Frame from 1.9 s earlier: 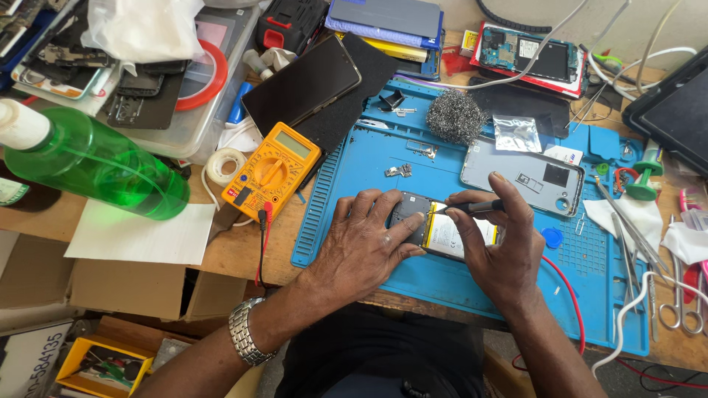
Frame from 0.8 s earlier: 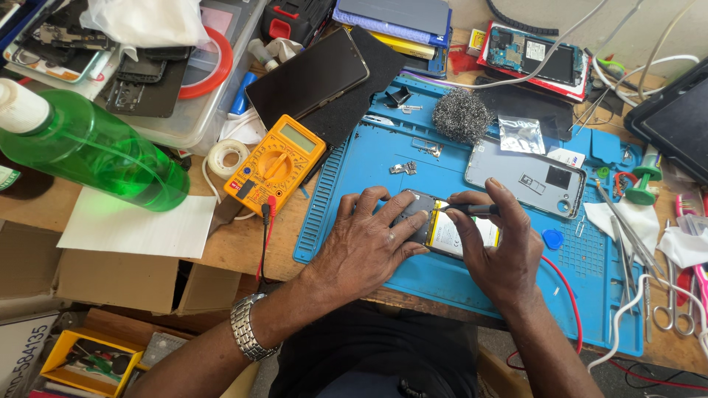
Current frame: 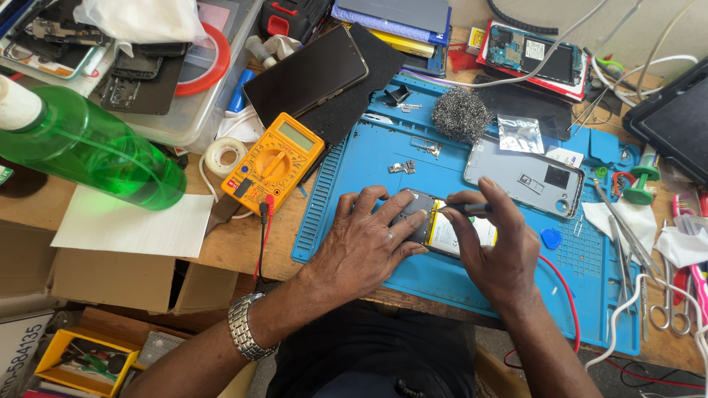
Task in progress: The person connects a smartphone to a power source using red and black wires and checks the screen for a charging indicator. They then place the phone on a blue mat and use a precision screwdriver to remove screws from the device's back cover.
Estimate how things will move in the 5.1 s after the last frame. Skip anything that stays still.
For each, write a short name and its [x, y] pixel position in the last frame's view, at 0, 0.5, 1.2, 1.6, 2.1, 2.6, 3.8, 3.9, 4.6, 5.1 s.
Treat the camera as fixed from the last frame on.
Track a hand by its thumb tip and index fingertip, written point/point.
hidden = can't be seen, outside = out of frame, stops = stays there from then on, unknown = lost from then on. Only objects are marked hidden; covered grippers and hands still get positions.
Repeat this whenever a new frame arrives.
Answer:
black and silver precision screwdriver: [467, 208] [460, 193] [464, 187] [462, 181] [461, 185] [527, 171] [519, 174] [496, 176] [487, 177] [480, 180]
left hand: [422, 255]/[419, 217] [420, 254]/[420, 214] [422, 254]/[423, 218] [421, 253]/[424, 217] [416, 249]/[418, 192] [406, 247]/[410, 190] [413, 249]/[422, 201] [415, 252]/[424, 202] [417, 254]/[425, 203] [417, 252]/[419, 197]
right hand: [447, 213]/[484, 180] [442, 197]/[459, 157] [439, 197]/[461, 157] [436, 195]/[453, 148] [442, 202]/[460, 152] [498, 179]/[549, 138] [497, 180]/[570, 130] [474, 181]/[538, 130] [464, 182]/[523, 131] [459, 187]/[505, 136]

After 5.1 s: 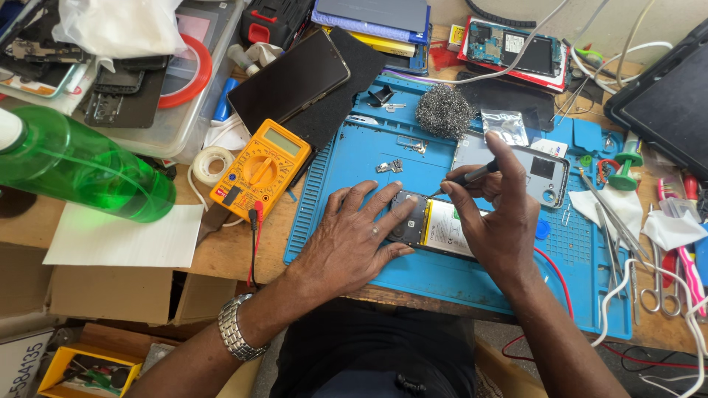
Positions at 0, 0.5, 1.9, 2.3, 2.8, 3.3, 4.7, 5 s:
black and silver precision screwdriver: [467, 178] [448, 177] [443, 185] [453, 178] [569, 162] [554, 163] [455, 193] [452, 194]
left hand: [409, 253]/[409, 198] [404, 248]/[398, 190] [399, 248]/[393, 188] [400, 247]/[395, 187] [394, 247]/[390, 185] [394, 250]/[391, 187] [392, 243]/[389, 185] [388, 241]/[389, 200]
right hand: [447, 186]/[488, 134] [436, 185]/[448, 142] [430, 192]/[445, 143] [432, 188]/[451, 141] [555, 163]/[619, 114] [536, 170]/[591, 122] [442, 197]/[493, 153] [440, 199]/[486, 153]

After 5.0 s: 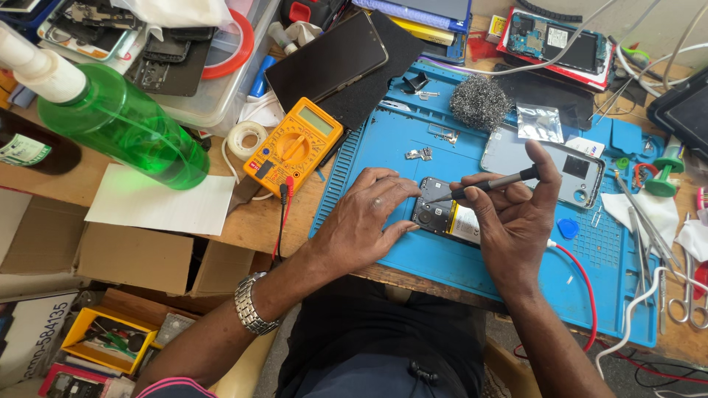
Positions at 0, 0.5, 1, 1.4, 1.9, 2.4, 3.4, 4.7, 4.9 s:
black and silver precision screwdriver: [485, 186] [482, 185] [480, 190] [477, 192] [478, 193] [435, 185] [445, 190] [459, 181] [607, 138]
left hand: [413, 230]/[418, 188] [415, 231]/[423, 200] [414, 233]/[421, 191] [416, 235]/[422, 186] [417, 233]/[421, 189] [418, 231]/[421, 189] [421, 234]/[422, 163] stops
right hand: [470, 190]/[525, 145] [468, 190]/[522, 144] [466, 197]/[520, 152] [463, 199]/[517, 155] [463, 198]/[518, 157] [431, 200]/[440, 152] [431, 202]/[441, 156] [452, 193]/[471, 156] [585, 142]/[659, 91]

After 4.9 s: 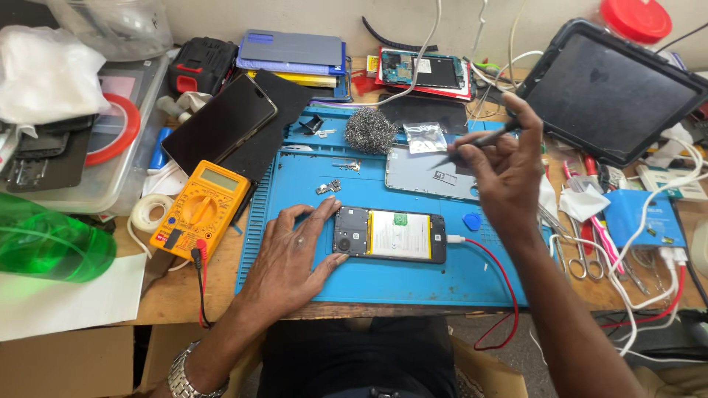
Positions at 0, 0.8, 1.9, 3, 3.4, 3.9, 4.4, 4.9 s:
black and silver precision screwdriver: [476, 145] [483, 159] [501, 190] [493, 199] [492, 201] [496, 200] [470, 218] [467, 211]
left hand: [343, 259]/[330, 197] [344, 260]/[333, 198] [344, 256]/[334, 198] [440, 292]/[438, 242] [441, 290]/[440, 243] stops
right hand: [462, 151]/[499, 102] [473, 160]/[505, 116] [493, 193]/[535, 145] [489, 204]/[518, 158] [488, 204]/[517, 157] [489, 205]/[520, 159] [459, 228]/[478, 190] [457, 220]/[472, 183]

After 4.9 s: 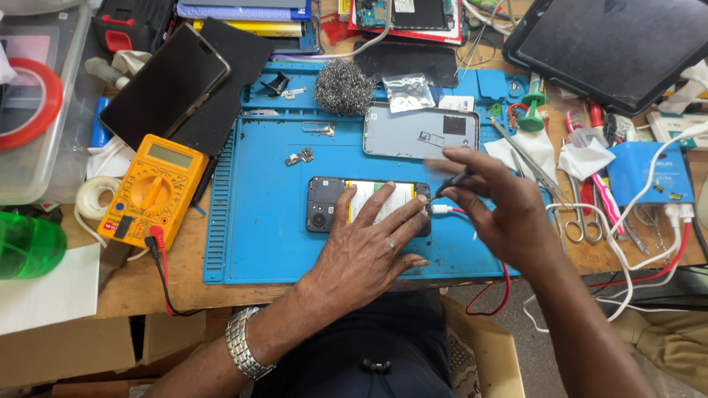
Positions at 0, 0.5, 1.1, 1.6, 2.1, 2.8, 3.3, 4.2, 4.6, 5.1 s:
black and silver precision screwdriver: [454, 181] [452, 179] [459, 178] [479, 149] [451, 135] [484, 154] [484, 153] [467, 168] [474, 170] [460, 158]
right hand: [443, 192]/[459, 149] [440, 191]/[449, 148] [439, 192]/[454, 146] [450, 165]/[481, 113] [432, 147]/[463, 95] [473, 156]/[514, 108] [471, 159]/[513, 107] [448, 178]/[480, 132] [454, 181]/[492, 140] [449, 172]/[463, 121]

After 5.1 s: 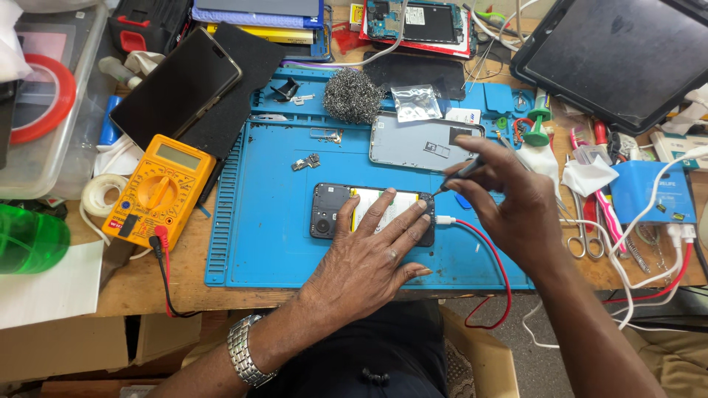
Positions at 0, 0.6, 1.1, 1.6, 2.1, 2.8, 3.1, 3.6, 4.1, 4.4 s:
black and silver precision screwdriver: [462, 174] [459, 171] [454, 179] [450, 178] [463, 180] [453, 146] [457, 144] [471, 142] [501, 237] [490, 250]
left hand: [427, 274]/[424, 220] [425, 272]/[423, 219] [425, 272]/[422, 218] [421, 267]/[425, 214] [372, 257]/[387, 191] [377, 260]/[383, 198] [380, 258]/[384, 199] [395, 214]/[387, 191] [393, 257]/[419, 196] [393, 254]/[418, 199]
right hand: [452, 187]/[466, 138] [440, 188]/[459, 139] [440, 189]/[457, 143] [440, 189]/[453, 145] [444, 197]/[467, 149] [441, 155]/[474, 100] [442, 153]/[480, 98] [459, 147]/[508, 92] [483, 235]/[550, 217] [472, 250]/[535, 238]

